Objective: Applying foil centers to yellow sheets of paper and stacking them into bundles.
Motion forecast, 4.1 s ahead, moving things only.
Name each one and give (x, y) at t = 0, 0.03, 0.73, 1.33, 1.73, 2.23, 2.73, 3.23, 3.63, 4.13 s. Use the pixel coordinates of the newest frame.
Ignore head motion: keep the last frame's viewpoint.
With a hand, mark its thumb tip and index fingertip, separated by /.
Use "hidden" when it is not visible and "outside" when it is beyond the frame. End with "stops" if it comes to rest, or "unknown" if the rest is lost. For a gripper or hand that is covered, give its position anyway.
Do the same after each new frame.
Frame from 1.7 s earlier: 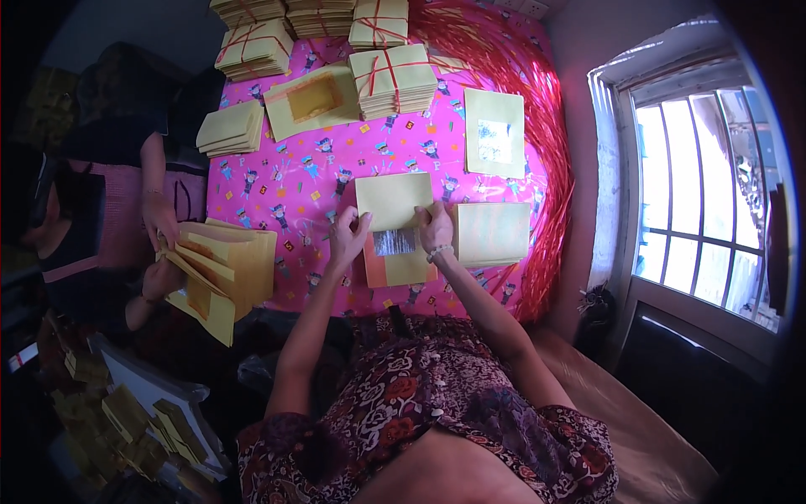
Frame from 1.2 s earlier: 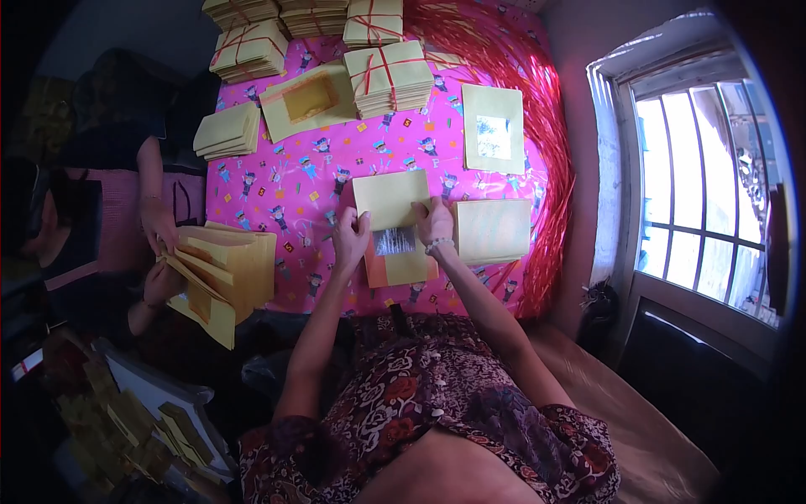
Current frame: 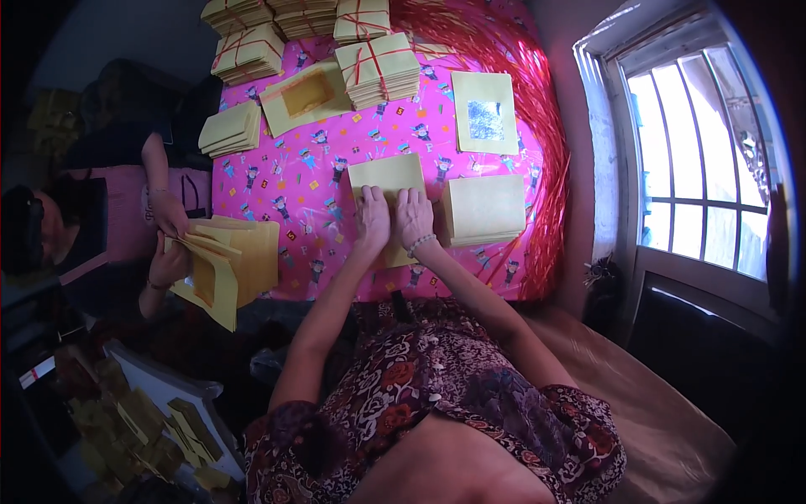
thick stack of folded yellow paper: (486, 208) (486, 208) (486, 208) (486, 208) (486, 208) (486, 208) (471, 213) (475, 213) (483, 203) (492, 183)
bunch of yellow silver-foil sheets: (387, 180) (385, 180) (389, 180) (389, 183) (387, 186) (406, 199) stops
left hand: (383, 206)/(377, 194) (385, 206)/(377, 195) (392, 212)/(379, 208) (377, 203)/(370, 199) (354, 207)/(341, 208) (436, 240)/(414, 226) (460, 228)/(451, 234) (459, 226)/(439, 231) (475, 212)/(447, 210) (497, 208)/(469, 205)
right hand: (399, 207)/(403, 196) (399, 207)/(403, 197) (401, 215)/(405, 207) (395, 207)/(397, 198) (401, 210)/(426, 186) (495, 215)/(524, 195) (491, 215)/(493, 211) (492, 219)/(492, 218) (496, 218)/(492, 223) (513, 189)/(508, 194)

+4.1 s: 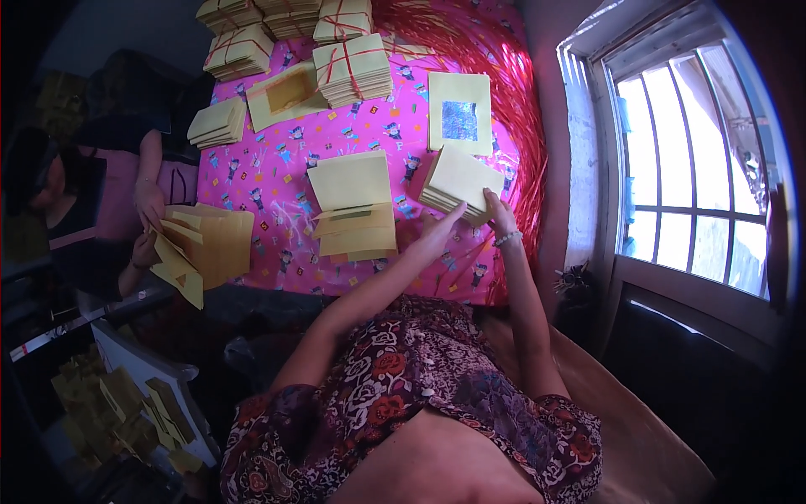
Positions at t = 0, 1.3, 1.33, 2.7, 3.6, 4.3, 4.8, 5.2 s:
bunch of yellow silver-foil sheets: (353, 202) (347, 182) (347, 182) (354, 178) (435, 241) stops
left hand: (465, 208)/(441, 205) (334, 199)/(325, 198) (334, 199)/(325, 198) (335, 188)/(328, 185) (369, 255)/(366, 242) (345, 249)/(342, 237) (343, 247)/(341, 232) (352, 257)/(350, 237)
right hand: (488, 191)/(485, 196) (388, 188)/(399, 185) (388, 188)/(400, 184) (386, 184)/(399, 186) (459, 246)/(471, 240) (436, 254)/(440, 243) (425, 249)/(428, 236) (403, 257)/(402, 241)

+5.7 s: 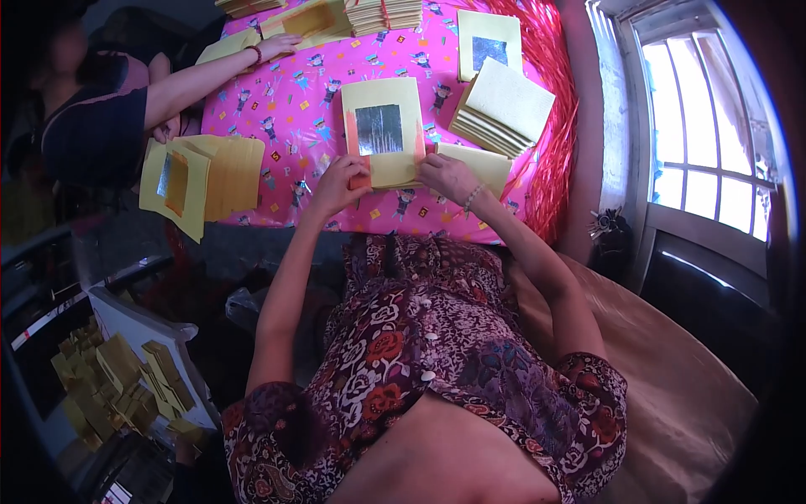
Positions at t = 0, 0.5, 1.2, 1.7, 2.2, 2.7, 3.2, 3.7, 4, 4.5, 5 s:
bunch of yellow silver-foil sheets: (383, 131) (381, 127) (382, 126) (384, 133) (371, 125) (382, 126) (378, 125) (396, 139) (403, 124) (407, 113) (407, 125)
left hand: (367, 189)/(366, 172) (362, 171)/(363, 168) (365, 181)/(365, 171) (366, 195)/(368, 169) (362, 177)/(358, 170) (374, 177)/(368, 172) (364, 176)/(358, 148) (372, 149)/(371, 139) (381, 138)/(377, 133) (377, 133)/(373, 129) (383, 142)/(393, 131)
right hand: (421, 181)/(425, 173) (418, 164)/(428, 160) (417, 161)/(426, 160) (418, 166)/(429, 165) (414, 165)/(422, 162) (422, 181)/(423, 162) (419, 164)/(423, 158) (436, 163)/(436, 153) (439, 154)/(439, 142) (447, 134)/(441, 128) (449, 138)/(444, 131)

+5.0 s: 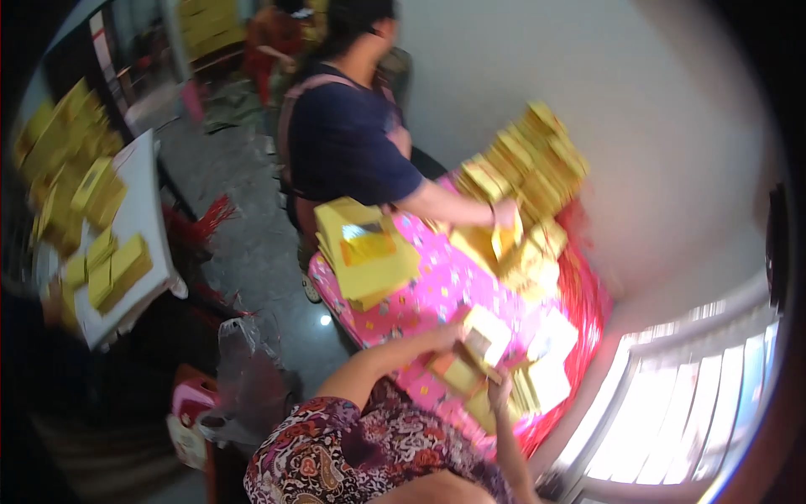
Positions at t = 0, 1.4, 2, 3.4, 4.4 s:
bunch of yellow silver-foil sheets: (479, 349) (471, 333) stops
left hand: (462, 347)/(471, 346) (453, 328)/(445, 328) (457, 334)/(461, 329) (461, 342)/(462, 339) (461, 331)/(451, 323)
right hand: (491, 374)/(493, 367) (483, 348)/(486, 356) (481, 348)/(487, 355) (474, 355)/(477, 354) (474, 355)/(480, 350)

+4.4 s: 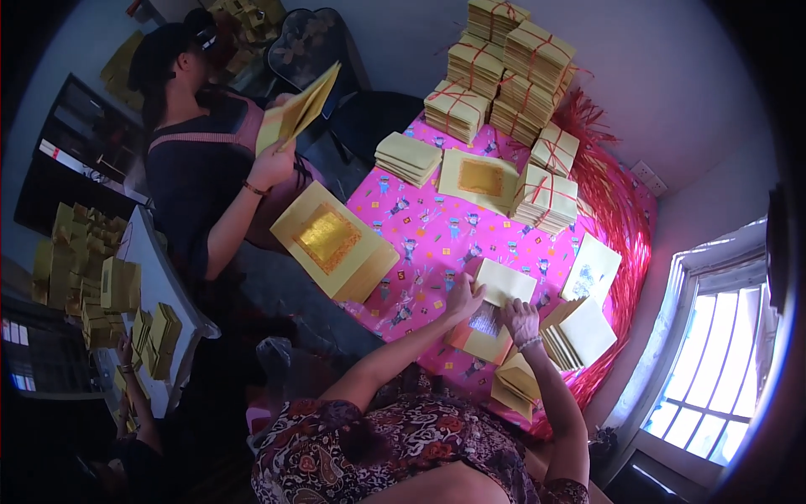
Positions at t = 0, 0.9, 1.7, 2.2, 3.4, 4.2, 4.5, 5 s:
bunch of yellow silver-foil sheets: (504, 285) (556, 351) (529, 370) (531, 359) stops
left hand: (484, 287)/(472, 279) (470, 349)/(474, 340) (512, 329)/(517, 341) (518, 355)/(515, 328) (505, 364)/(518, 352) (514, 364)/(518, 352) stops
right hand: (504, 312)/(510, 304) (564, 362)/(570, 351) (531, 384)/(534, 377) (530, 368)/(535, 366) (550, 358)/(549, 360) (538, 370)/(546, 367) stops

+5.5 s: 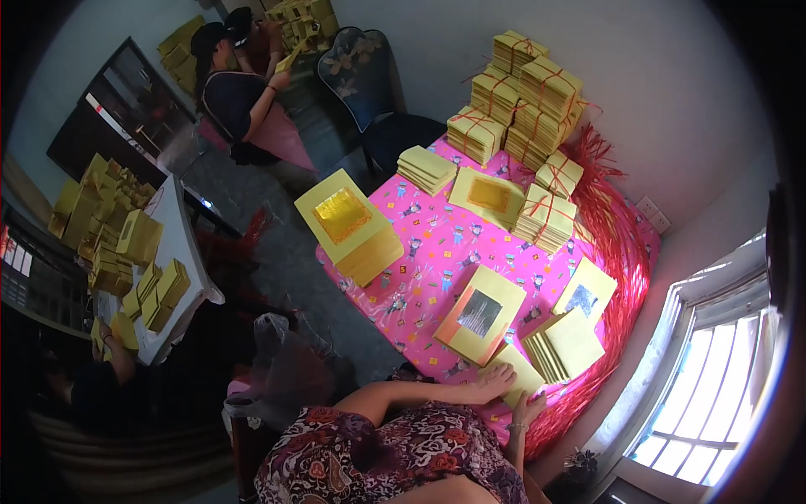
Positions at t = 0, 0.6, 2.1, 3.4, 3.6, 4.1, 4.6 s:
bunch of yellow silver-foil sheets: (480, 312) (480, 312) (483, 310) (488, 296) stops
left hand: (506, 382)/(512, 373) (491, 387)/(506, 368) (446, 337)/(452, 323) (469, 286)/(457, 287) (468, 286)/(460, 285) (469, 287)/(465, 278) (479, 299)/(473, 286)
right hand: (526, 393)/(544, 390) (520, 372)/(528, 364) (480, 347)/(488, 346) (504, 312)/(509, 322) (504, 311)/(510, 322) (505, 308)/(510, 320) (505, 304)/(521, 307)

